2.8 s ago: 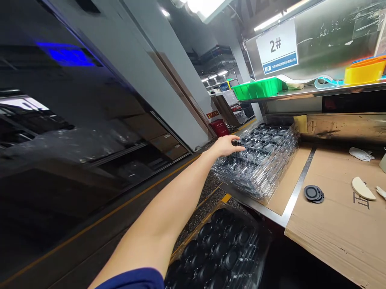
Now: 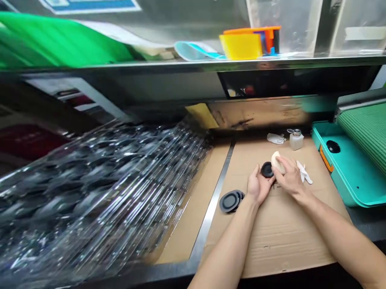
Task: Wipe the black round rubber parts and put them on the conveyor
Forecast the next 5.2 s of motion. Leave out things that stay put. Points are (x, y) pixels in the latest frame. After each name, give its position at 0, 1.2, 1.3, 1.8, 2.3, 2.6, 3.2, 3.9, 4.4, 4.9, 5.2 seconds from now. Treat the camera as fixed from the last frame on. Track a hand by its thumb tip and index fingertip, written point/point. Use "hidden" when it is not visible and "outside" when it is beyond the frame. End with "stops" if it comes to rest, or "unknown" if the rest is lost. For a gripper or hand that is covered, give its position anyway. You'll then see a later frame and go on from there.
black round rubber part: (268, 169) (264, 170) (266, 170) (268, 171) (265, 178) (269, 172) (266, 169) (260, 170) (261, 168) (271, 171) (269, 168)
cream half-round sponge: (277, 161) (267, 171) (268, 172) (271, 169) (265, 169) (270, 166) (275, 161) (262, 165) (250, 169) stops
small twisted white cloth: (304, 173) (304, 173) (304, 173) (304, 173) (304, 173) (304, 173) (304, 173) (304, 173) (299, 172) (299, 146) (294, 132)
left hand: (260, 164)/(267, 162) (259, 164)/(267, 161) (261, 164)/(268, 161) (264, 164)/(271, 163) (264, 166)/(272, 163) (264, 166)/(272, 163) (261, 165)/(267, 160) (250, 163)/(268, 164) (250, 158)/(265, 157) (261, 158)/(278, 161) (258, 157)/(273, 158)
right hand: (274, 169)/(273, 159) (272, 180)/(271, 166) (271, 178)/(271, 167) (274, 171)/(272, 166) (271, 168)/(274, 164) (273, 169)/(276, 164) (284, 161)/(286, 156) (279, 164)/(281, 159) (294, 158)/(298, 161) (298, 145)/(298, 142) (300, 129)/(298, 129)

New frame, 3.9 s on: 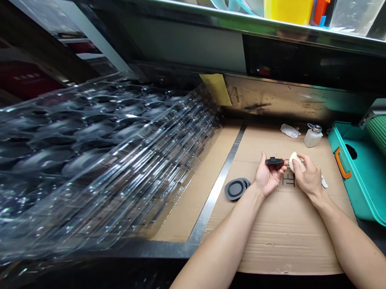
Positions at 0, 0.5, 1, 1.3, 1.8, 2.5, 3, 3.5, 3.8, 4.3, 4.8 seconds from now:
black round rubber part: (274, 162) (277, 161) (288, 167) (285, 163) (286, 166) (287, 172) (289, 172) (291, 176) (293, 179) stops
cream half-round sponge: (295, 161) (286, 164) stops
small twisted white cloth: (324, 181) (316, 173) (322, 146) (316, 129) (304, 151) (295, 166) (299, 168) hidden hidden hidden hidden
left hand: (265, 152)/(284, 158) (267, 147)/(283, 151) (280, 150)/(296, 158) (276, 148)/(289, 153) (279, 150)/(295, 158) (283, 153)/(296, 171) (284, 153)/(295, 173) (290, 157)/(296, 179) (293, 159)/(296, 183) stops
right hand: (296, 161)/(298, 155) (313, 157)/(314, 161) (321, 144)/(319, 142) (323, 128)/(320, 128) (304, 148)/(304, 149) (292, 165)/(290, 165) (295, 166)/(294, 169) (296, 170)/(293, 174) (296, 172)/(297, 178) stops

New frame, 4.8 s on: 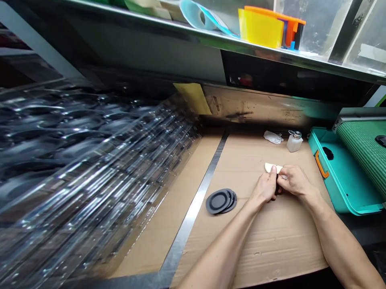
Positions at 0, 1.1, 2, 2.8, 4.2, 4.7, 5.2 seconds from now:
black round rubber part: (277, 185) (264, 170) (263, 169) (276, 171) hidden hidden hidden
stack of black rubber discs: (221, 201) (221, 201) (221, 201) (221, 201) (231, 199) hidden hidden
cream half-round sponge: (272, 168) (272, 168) (268, 165) (278, 162) (277, 167) stops
small twisted white cloth: hidden (294, 165) (302, 173) stops
left hand: (276, 163)/(281, 187) (257, 163)/(270, 164) (260, 159)/(268, 157) (287, 180)/(269, 155) (241, 207)/(240, 191) unknown
right hand: (280, 174)/(282, 180) (292, 164)/(291, 160) (268, 172)/(265, 163) (277, 174)/(274, 167) (278, 173)/(278, 166) (380, 247)/outside outside

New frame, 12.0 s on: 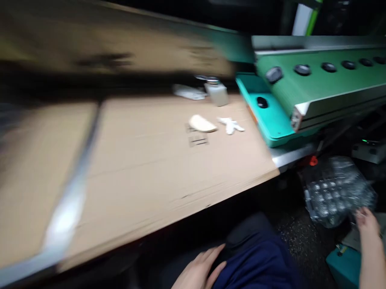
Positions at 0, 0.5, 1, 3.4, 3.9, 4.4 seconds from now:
black round rubber part: hidden hidden hidden hidden (306, 63) (264, 51)
left hand: (226, 261)/(230, 247) outside/(201, 236) unknown

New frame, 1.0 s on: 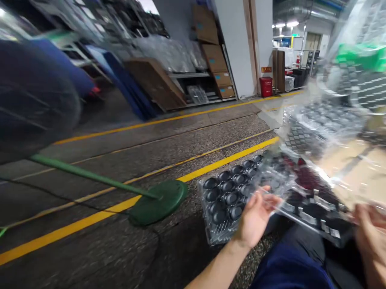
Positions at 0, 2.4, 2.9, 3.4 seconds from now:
right hand: (355, 206)/(362, 204) outside unknown

